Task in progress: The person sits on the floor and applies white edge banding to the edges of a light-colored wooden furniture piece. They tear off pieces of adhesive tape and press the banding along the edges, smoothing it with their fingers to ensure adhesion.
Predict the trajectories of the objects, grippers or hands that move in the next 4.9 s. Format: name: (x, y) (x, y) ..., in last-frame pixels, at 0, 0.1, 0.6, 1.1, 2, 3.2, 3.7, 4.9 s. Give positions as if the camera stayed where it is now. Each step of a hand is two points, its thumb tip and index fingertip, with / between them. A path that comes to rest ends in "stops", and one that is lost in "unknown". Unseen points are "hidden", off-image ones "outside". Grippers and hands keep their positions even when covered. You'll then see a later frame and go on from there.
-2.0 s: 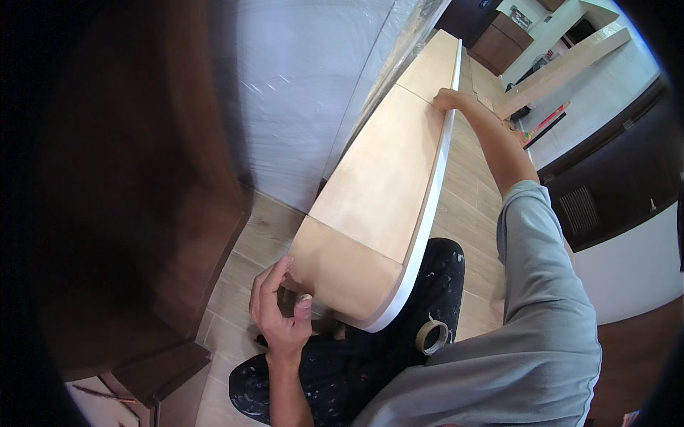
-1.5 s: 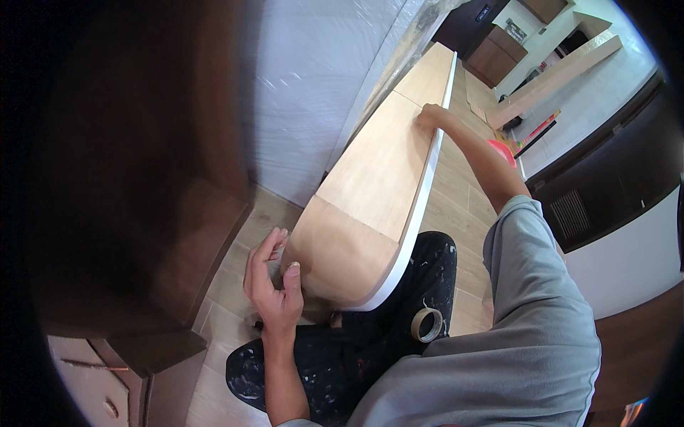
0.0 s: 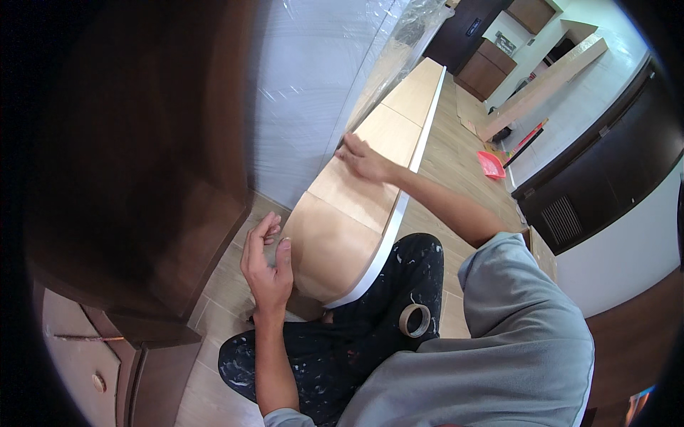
left hand: (284, 236)/(273, 215) (284, 236)/(272, 216) (284, 234)/(272, 214) (294, 237)/(282, 218) (314, 241)/(299, 221) (335, 243)/(304, 209) (332, 244)/(303, 211) (322, 252)/(311, 223)
right hand: (344, 150)/(346, 134) (351, 149)/(348, 138) (339, 191)/(349, 161) (383, 149)/(407, 143) (385, 126)/(401, 127) (278, 197)/(274, 184) (272, 197)/(268, 183) (427, 325)/(427, 311)

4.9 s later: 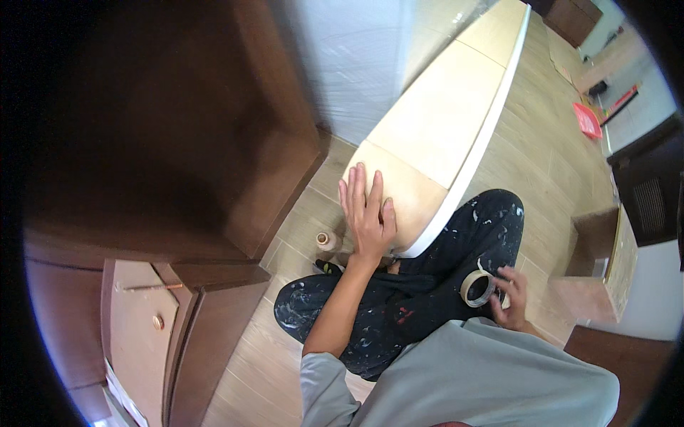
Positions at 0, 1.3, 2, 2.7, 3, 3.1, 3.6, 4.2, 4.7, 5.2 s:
roll of masking tape: (478, 288) (462, 295) (463, 298) (464, 294) (468, 293) (472, 290) (468, 266) (437, 241) (450, 252) (449, 262)
left hand: (388, 201)/(376, 171) (380, 167)/(356, 119) (381, 169)/(347, 127) (335, 152)/(325, 131) (288, 301)/(266, 286) (305, 316)/(276, 305) (375, 332)/(353, 319) (405, 290)/(366, 228) (419, 263)/(418, 257) (421, 267)/(422, 256)
right hand: (491, 294)/(494, 279) (467, 315)/(465, 302) (469, 316)/(467, 304) (469, 314)/(468, 302) (473, 311)/(471, 301) (476, 309)/(473, 299) (483, 289)/(474, 279) (478, 225)/(459, 248) (476, 243)/(454, 252) (446, 296)/(453, 253)

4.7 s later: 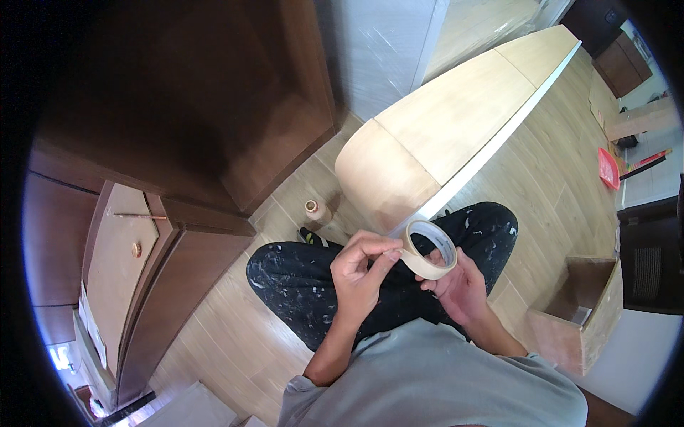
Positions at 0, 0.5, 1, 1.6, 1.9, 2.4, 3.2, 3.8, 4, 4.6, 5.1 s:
roll of masking tape: (429, 249) (424, 259) (411, 276) (404, 275) (404, 272) (400, 267) (385, 280) (383, 268) stops
small scrap of masking tape: hidden hidden hidden hidden hidden hidden (249, 262) (264, 256) stops
left hand: (396, 251)/(395, 245) (397, 256)/(400, 245) (387, 262)/(391, 252) (382, 266)/(385, 256) (380, 264)/(380, 258) (377, 257)/(377, 258) (242, 268)/(251, 259) (264, 258)/(264, 257) (264, 257)/(262, 253) stops
right hand: (460, 248)/(435, 251) (416, 293)/(433, 251) (403, 284)/(399, 255) (389, 279)/(391, 265) (387, 271)/(390, 264) (387, 268)/(392, 263) (388, 275)/(383, 266) (382, 267)/(376, 259) stops

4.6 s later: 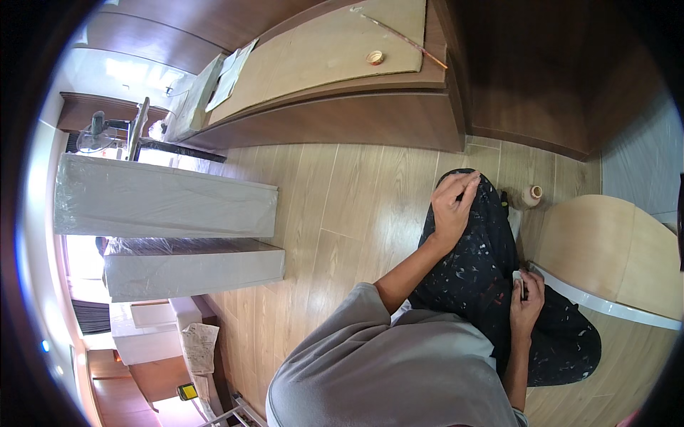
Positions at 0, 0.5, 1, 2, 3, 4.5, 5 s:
roll of masking tape: (519, 284) (520, 283) (519, 283) (518, 282) (511, 276) (508, 266) (510, 269)
small scrap of masking tape: (477, 176) (475, 176) (476, 176) (464, 171) (403, 159) hidden hidden
left hand: (475, 182)/(475, 175) (475, 183)/(474, 173) (475, 183)/(473, 178) (468, 180)/(467, 170) (410, 159)/(416, 151) (444, 132)/(450, 135) (462, 144)/(463, 133)
right hand: (519, 282)/(522, 272) (520, 283)/(522, 272) (519, 283)/(522, 273) (517, 283)/(522, 274) (506, 280)/(510, 272) (500, 271)/(506, 265) (503, 274)/(508, 265)

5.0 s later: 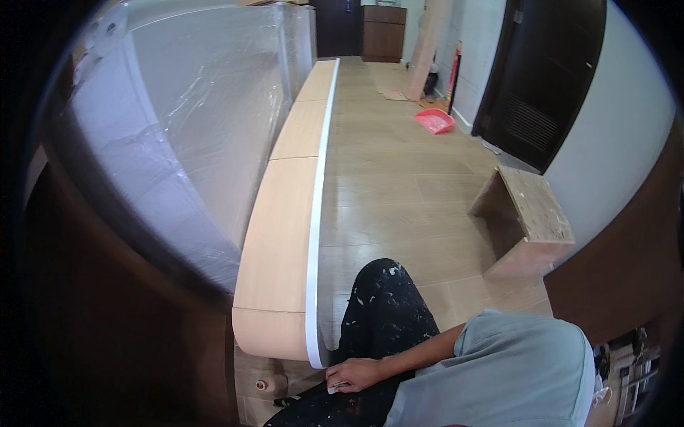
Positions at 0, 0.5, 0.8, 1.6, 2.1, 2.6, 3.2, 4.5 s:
roll of masking tape: (335, 386) (334, 386) (333, 386) (343, 386) (347, 382) (343, 374) (319, 333) (294, 306)
left hand: outside outside outside (298, 423)/(287, 419) (350, 388)/(339, 385) (336, 380)/(331, 378) (236, 325)/(240, 326) (237, 314)/(237, 317)
right hand: (340, 392)/(331, 389) (340, 391)/(331, 388) (340, 389)/(330, 386) (346, 388)/(333, 387) (355, 382)/(335, 380) (349, 380)/(323, 367) (326, 350)/(296, 321) (293, 344)/(277, 313)

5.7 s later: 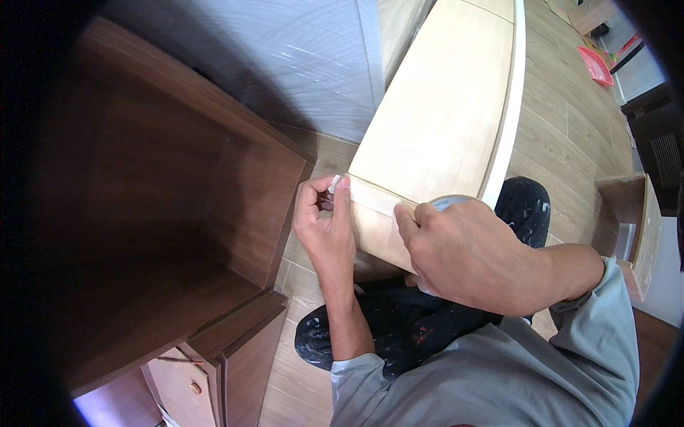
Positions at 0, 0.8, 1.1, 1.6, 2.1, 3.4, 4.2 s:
left hand: (342, 181)/(339, 183) (344, 180)/(339, 182) (344, 181)/(339, 182) (344, 179)/(340, 180) (335, 175)/(328, 170) (375, 221)/(384, 195) (381, 215)/(389, 189)
right hand: (421, 273)/(414, 209) (422, 247)/(428, 237) (419, 270)/(418, 214) (417, 271)/(418, 218) (421, 247)/(428, 235) (420, 244)/(424, 228) (428, 249)/(413, 211)

